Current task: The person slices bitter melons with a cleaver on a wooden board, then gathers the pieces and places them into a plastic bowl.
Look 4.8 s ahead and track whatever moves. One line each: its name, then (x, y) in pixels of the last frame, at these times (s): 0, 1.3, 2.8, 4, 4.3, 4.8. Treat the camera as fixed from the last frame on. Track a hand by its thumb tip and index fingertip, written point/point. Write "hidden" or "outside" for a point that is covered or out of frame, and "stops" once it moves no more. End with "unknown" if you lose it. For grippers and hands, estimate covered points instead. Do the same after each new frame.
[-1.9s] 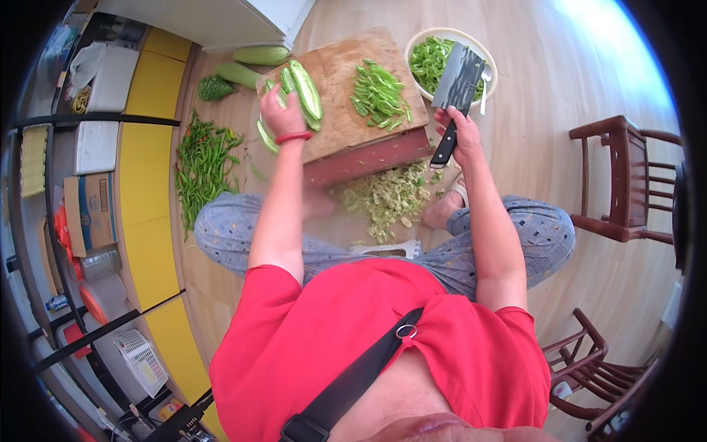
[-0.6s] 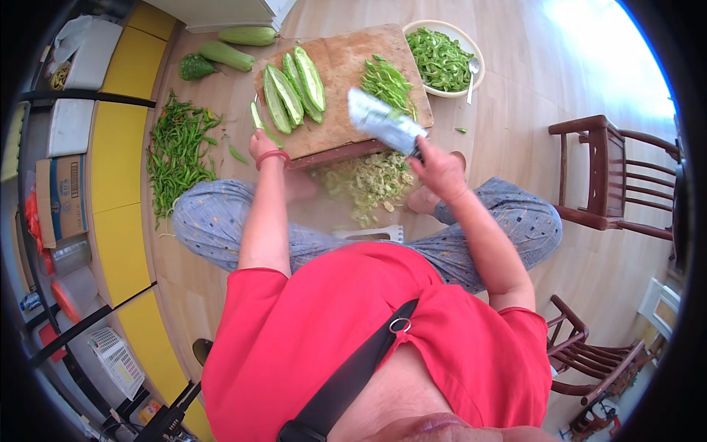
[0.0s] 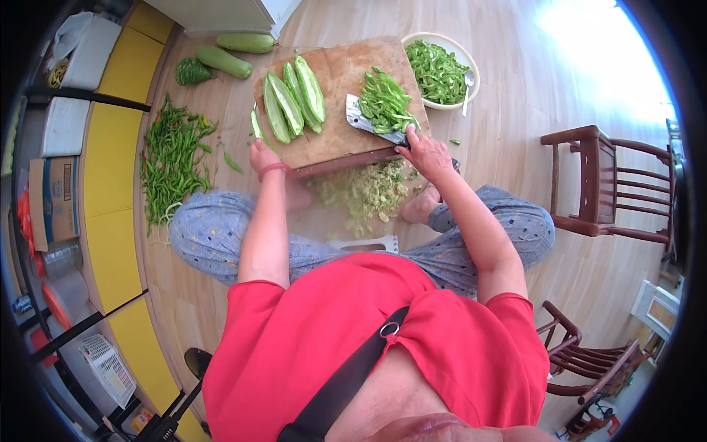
cleaver with black handle: (379, 122) (443, 101) stops
narrow bitter melon piece: (256, 126) (369, 87) (426, 88) stops
long bitter melon half: (309, 90) (309, 90) (349, 77) (342, 89) (338, 92) (372, 97)
left hand: (257, 140)/(265, 143) (386, 108)/(366, 99) (350, 88)/(343, 76) (356, 107)/(361, 96) (340, 109)/(334, 90) (363, 108)/(358, 77)
right hand: (400, 151)/(411, 129) (459, 111)/(458, 129) (449, 116)/(447, 136) (450, 121)/(448, 140) stops

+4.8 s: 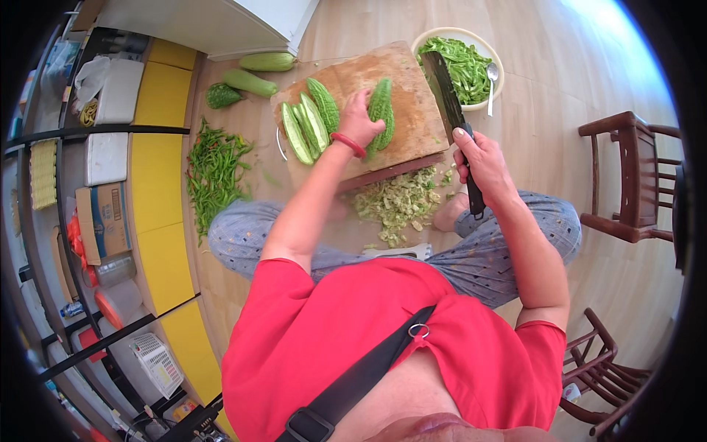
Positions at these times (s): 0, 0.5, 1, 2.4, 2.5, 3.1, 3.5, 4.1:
cleaver with black handle: (450, 107) (465, 104) (456, 104) (453, 105) (454, 106) (451, 109) (461, 107) (436, 120)
long bitter melon half: (378, 113) (390, 122) (395, 113) (377, 112) (376, 112) (380, 130) (382, 128) (394, 135)
left hand: (379, 121)/(369, 90) (384, 133)/(388, 124) (392, 135)/(384, 112) (378, 118)/(368, 107) (379, 116)/(374, 111) (379, 127)/(379, 130) (369, 144)/(373, 127) (387, 134)/(403, 123)
right hand: (456, 131)/(459, 152) (473, 129)/(472, 148) (464, 127)/(464, 146) (460, 130)/(460, 150) (461, 129)/(461, 149) (457, 130)/(459, 150) (466, 127)/(465, 147) (446, 143)/(449, 164)

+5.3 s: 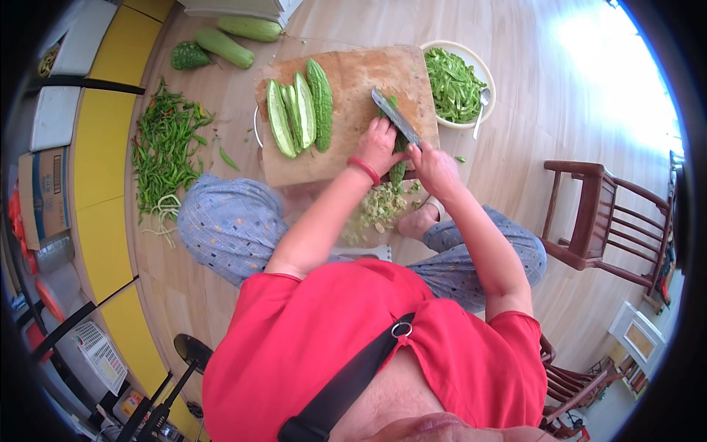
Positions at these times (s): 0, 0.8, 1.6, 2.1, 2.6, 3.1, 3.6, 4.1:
cleaver with black handle: (399, 119) (397, 117) (397, 121) (398, 122) (397, 125) (398, 131) stops
long bitter melon half: (397, 140) (399, 145) (399, 146) (400, 149) (398, 150) (398, 152) stops
right hand: (412, 151)/(424, 158) (412, 147)/(423, 155) (413, 148)/(426, 158) (415, 152)/(428, 158) (418, 156)/(430, 165) (419, 160)/(431, 169) stops

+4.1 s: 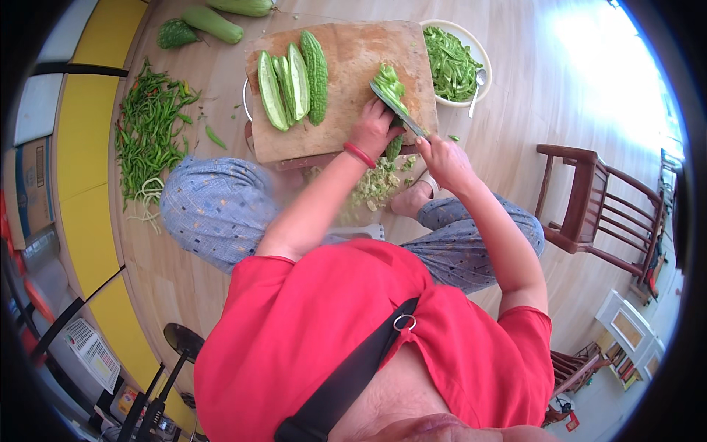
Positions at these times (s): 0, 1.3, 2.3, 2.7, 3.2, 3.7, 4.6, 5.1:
cleaver with black handle: (399, 110) (395, 114) (400, 94) (395, 81) (398, 99) (395, 97) stops
long bitter melon half: (394, 133) (391, 136) (393, 114) (391, 100) (393, 108) stops
left hand: (401, 131)/(396, 109) (399, 129)/(395, 113) (399, 114)/(393, 103) (389, 128)/(396, 97) (390, 131)/(396, 102) (390, 133)/(394, 108) (390, 129)/(394, 106) (391, 126)/(393, 105)
right hand: (418, 138)/(430, 149) (414, 142)/(426, 152) (416, 116)/(417, 135) (409, 105)/(414, 118) (414, 128)/(422, 140) (411, 124)/(421, 138) (408, 121)/(420, 135) (406, 127)/(419, 132)

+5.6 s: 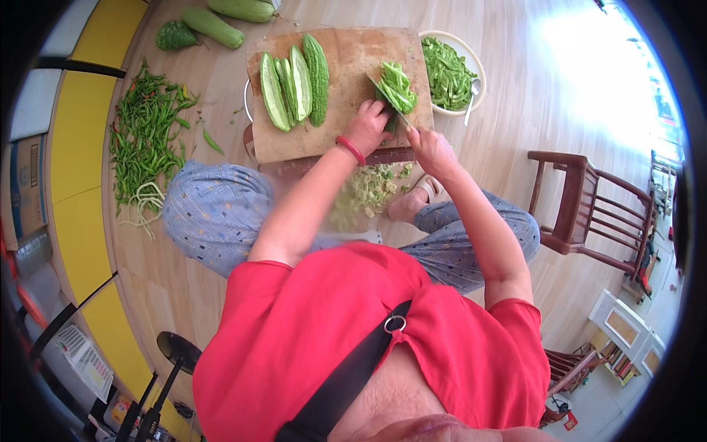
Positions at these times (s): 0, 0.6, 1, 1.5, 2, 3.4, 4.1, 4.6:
cleaver with black handle: (391, 103) (395, 117) (395, 117) (393, 119) (389, 109) (389, 109) (391, 119) (392, 125)
left hand: (388, 136)/(390, 113) (391, 138)/(388, 120) (388, 135)/(389, 119) (389, 136)/(391, 123) (390, 135)/(391, 122) (387, 133)/(386, 121) (385, 132)/(385, 123) (386, 132)/(384, 127)
right hand: (406, 134)/(416, 138) (413, 147)/(424, 156) (412, 143)/(421, 153) (409, 145)/(419, 154) (407, 143)/(411, 140) (409, 141)/(410, 145) (414, 152)/(416, 153) (415, 154)/(416, 156)

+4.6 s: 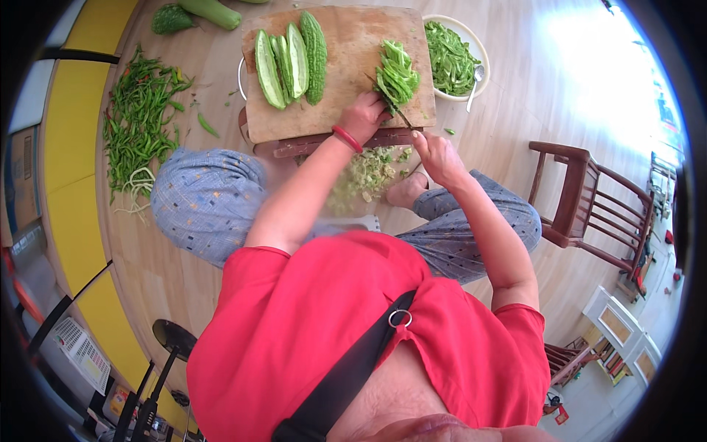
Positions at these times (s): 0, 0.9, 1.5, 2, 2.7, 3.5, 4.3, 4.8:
cleaver with black handle: (393, 106) (390, 106) (385, 97) (386, 99) (381, 97) (382, 97) (387, 103) (390, 85)
left hand: (387, 114)/(385, 108) (384, 119)/(388, 116) (382, 117)/(385, 113) (380, 116)/(384, 115) (378, 116)/(382, 116) (377, 115)/(380, 115) (375, 114)/(379, 114) (369, 96)/(372, 91)
right hand: (417, 137)/(418, 139) (412, 139)/(414, 138) (405, 130)/(413, 137) (411, 136)/(413, 134) (404, 132)/(405, 131) (405, 129)/(408, 133) (411, 126)/(411, 147) (412, 122)/(413, 134)

